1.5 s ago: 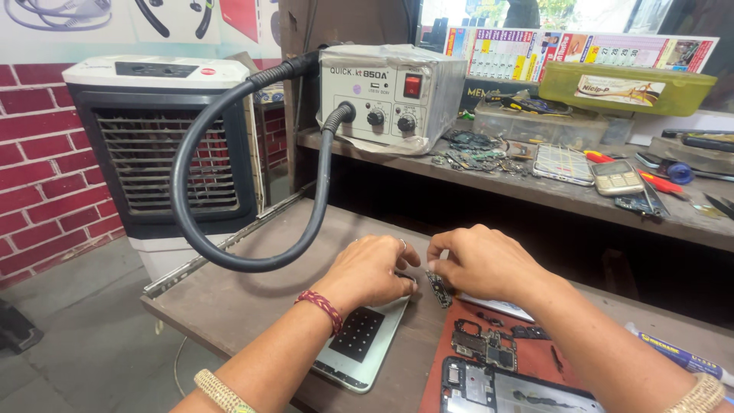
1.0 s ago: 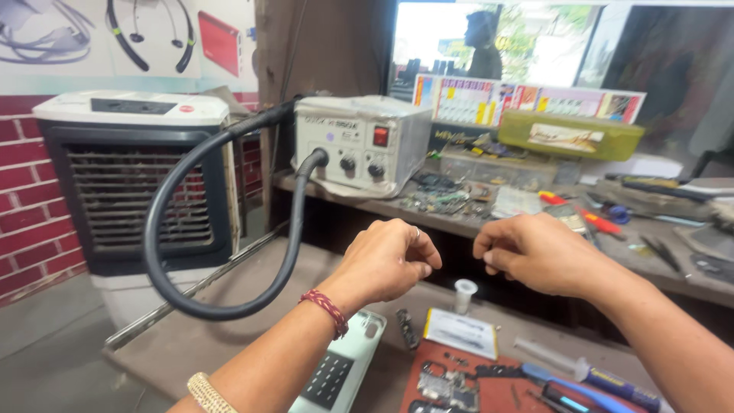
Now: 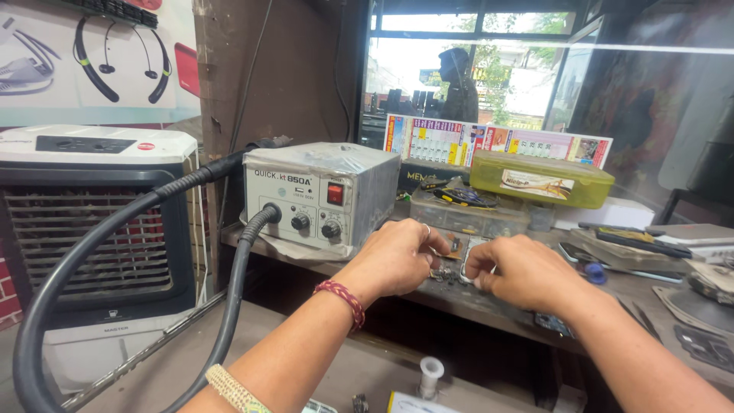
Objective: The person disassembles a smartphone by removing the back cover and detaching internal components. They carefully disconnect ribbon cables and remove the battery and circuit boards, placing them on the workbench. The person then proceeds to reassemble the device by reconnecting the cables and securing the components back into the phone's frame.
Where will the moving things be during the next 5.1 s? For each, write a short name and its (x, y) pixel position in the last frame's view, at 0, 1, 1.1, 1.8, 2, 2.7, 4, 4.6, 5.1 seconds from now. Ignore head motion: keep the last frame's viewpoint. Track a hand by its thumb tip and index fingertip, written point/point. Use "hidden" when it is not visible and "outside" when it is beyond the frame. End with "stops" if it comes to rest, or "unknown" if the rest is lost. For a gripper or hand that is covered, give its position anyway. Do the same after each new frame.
dark circuit board strip: hidden hidden hidden (441, 244) (437, 256) (439, 260) hidden hidden (408, 239)
left hand: (428, 263)/(443, 252) (402, 257)/(428, 242) (402, 258)/(429, 243) (410, 247)/(429, 233) (424, 246)/(431, 238) (430, 256)/(430, 245) (391, 255)/(410, 245) (392, 260)/(403, 226) (398, 246)/(402, 217)
right hand: (479, 283)/(476, 277) (434, 282)/(430, 263) (431, 283)/(432, 265) (450, 234)/(453, 239) (448, 244)/(445, 251) (453, 251)/(444, 246) (432, 269)/(415, 260) (424, 270)/(419, 258) (419, 255)/(415, 239)

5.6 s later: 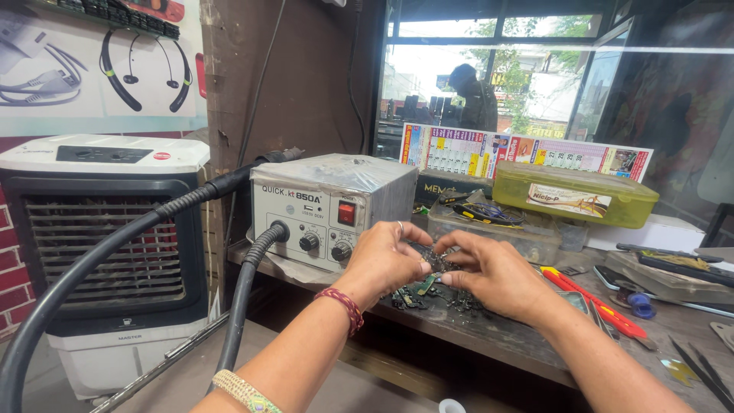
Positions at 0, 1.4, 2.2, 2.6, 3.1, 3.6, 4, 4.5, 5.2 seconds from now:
left hand: (425, 270)/(426, 246) (398, 276)/(409, 263) (386, 270)/(401, 268) (382, 278)/(402, 276) (401, 281)/(405, 283) (378, 267)/(393, 254) (372, 264)/(383, 253) (362, 258)/(376, 247) (371, 258)/(379, 249)
right hand: (445, 281)/(438, 256) (456, 283)/(441, 262) (449, 296)/(448, 282) (450, 293)/(452, 283) (456, 291)/(457, 281) (465, 270)/(461, 258) (464, 268)/(460, 258) (455, 275)/(447, 269) (442, 283)/(436, 271)

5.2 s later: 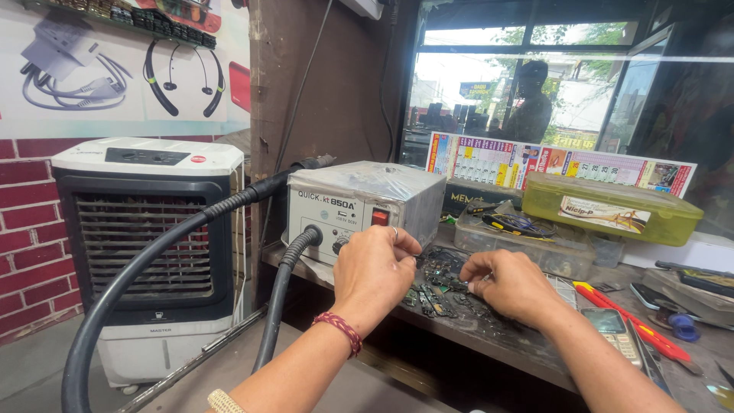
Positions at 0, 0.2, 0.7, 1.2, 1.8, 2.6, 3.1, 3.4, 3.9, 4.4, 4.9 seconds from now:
green circuit board strip: hidden hidden hidden hidden hidden hidden hidden (447, 290) (448, 292) (453, 277) (495, 294)
dark circuit board strip: hidden hidden hidden hidden hidden (402, 270) (399, 268) (400, 269) (398, 268) (424, 289) (451, 311)
left hand: (407, 261)/(415, 253) (407, 262)/(415, 253) (400, 262)/(407, 255) (405, 261)/(412, 253) (407, 261)/(414, 254) (387, 259)/(393, 252) (380, 256)/(387, 247) (379, 256)/(385, 248) (378, 259)/(385, 251) (393, 274)/(401, 267) (426, 296)/(431, 289)
right hand: (473, 289)/(467, 277) (452, 300)/(449, 281) (450, 316)/(439, 275) (459, 315)/(453, 283) (459, 317)/(454, 282) (451, 297)/(428, 284) (436, 298)/(415, 286) (433, 305)/(418, 291) (429, 314)/(422, 290) (467, 266)/(466, 268) (509, 278)/(495, 271)

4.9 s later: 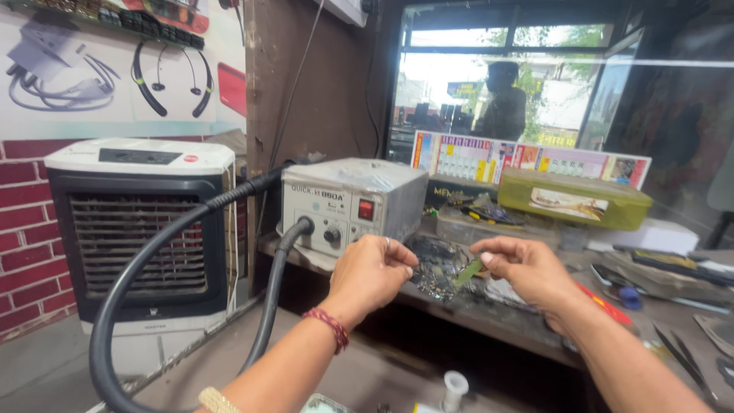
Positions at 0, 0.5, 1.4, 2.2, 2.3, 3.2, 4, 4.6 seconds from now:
green circuit board strip: (469, 272) outside outside outside outside outside outside outside
dark circuit board strip: (429, 283) outside outside outside outside hidden hidden hidden
left hand: (407, 271)/(411, 265) outside outside outside outside outside outside outside
right hand: (481, 257)/(469, 252) outside outside outside outside outside outside outside

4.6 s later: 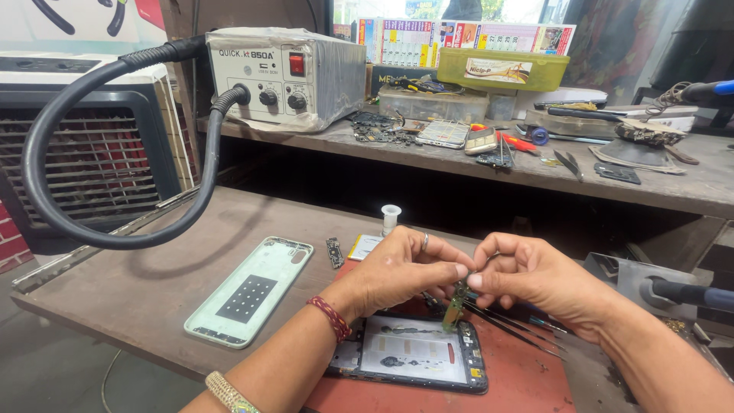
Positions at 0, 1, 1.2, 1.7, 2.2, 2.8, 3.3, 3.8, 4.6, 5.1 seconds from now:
green circuit board strip: (455, 307) (469, 341) (470, 348) (471, 351) (470, 354) (470, 362) (476, 366) (472, 356) (472, 356) (479, 358)
left hand: (463, 270)/(469, 270) (458, 304)/(459, 296) (457, 316)/(460, 306) (461, 322)/(463, 310) (463, 323)/(466, 309) (471, 366)/(479, 343) (473, 368)/(478, 350) (454, 307)/(468, 298) (453, 326)/(459, 312) (460, 337)/(465, 319)
right hand: (475, 281)/(477, 272) (472, 301)/(473, 304) (471, 305)/(474, 310) (474, 315)/(473, 312) (475, 314)/(475, 313) (481, 312)/(479, 312) (481, 312)/(482, 315) (479, 303)/(480, 313) (473, 338)/(484, 332) (469, 333)/(489, 335)

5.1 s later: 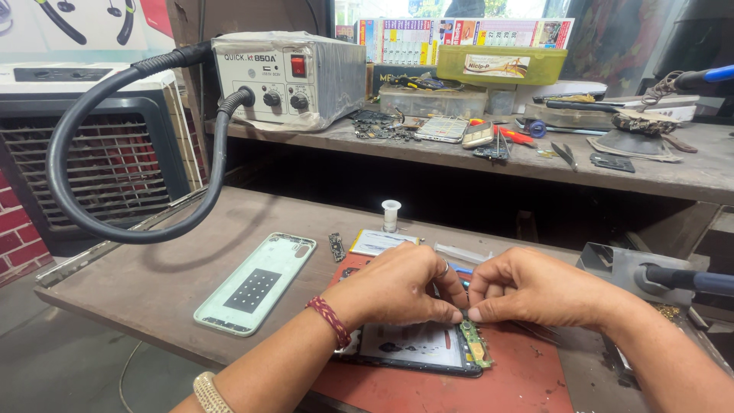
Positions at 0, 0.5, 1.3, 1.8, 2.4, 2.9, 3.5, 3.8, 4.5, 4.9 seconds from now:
green circuit board strip: (475, 343) (471, 306) (481, 266) (487, 276) (487, 281) (492, 287) (492, 288) (487, 283) hidden hidden
dark circuit board strip: hidden (429, 285) (422, 283) (432, 236) (459, 258) (459, 259) (452, 257) (453, 256) (464, 320) (463, 320)
left hand: (455, 322)/(461, 306) (425, 263)/(431, 256) (409, 291)/(421, 278) (418, 251)/(418, 237) (450, 265)/(453, 253) (445, 264)/(450, 255) (439, 261)/(443, 253) (442, 260)/(444, 252) (435, 276)/(438, 277) (439, 287)/(442, 283)
right hand: (465, 319)/(485, 321) (472, 281)/(478, 287) (485, 246)/(484, 247) (485, 254)/(485, 256) (471, 249)/(466, 243) (475, 257)/(468, 232) (478, 258)/(466, 237) (475, 250)/(463, 240) (463, 286)/(461, 285) (465, 286)/(469, 289)

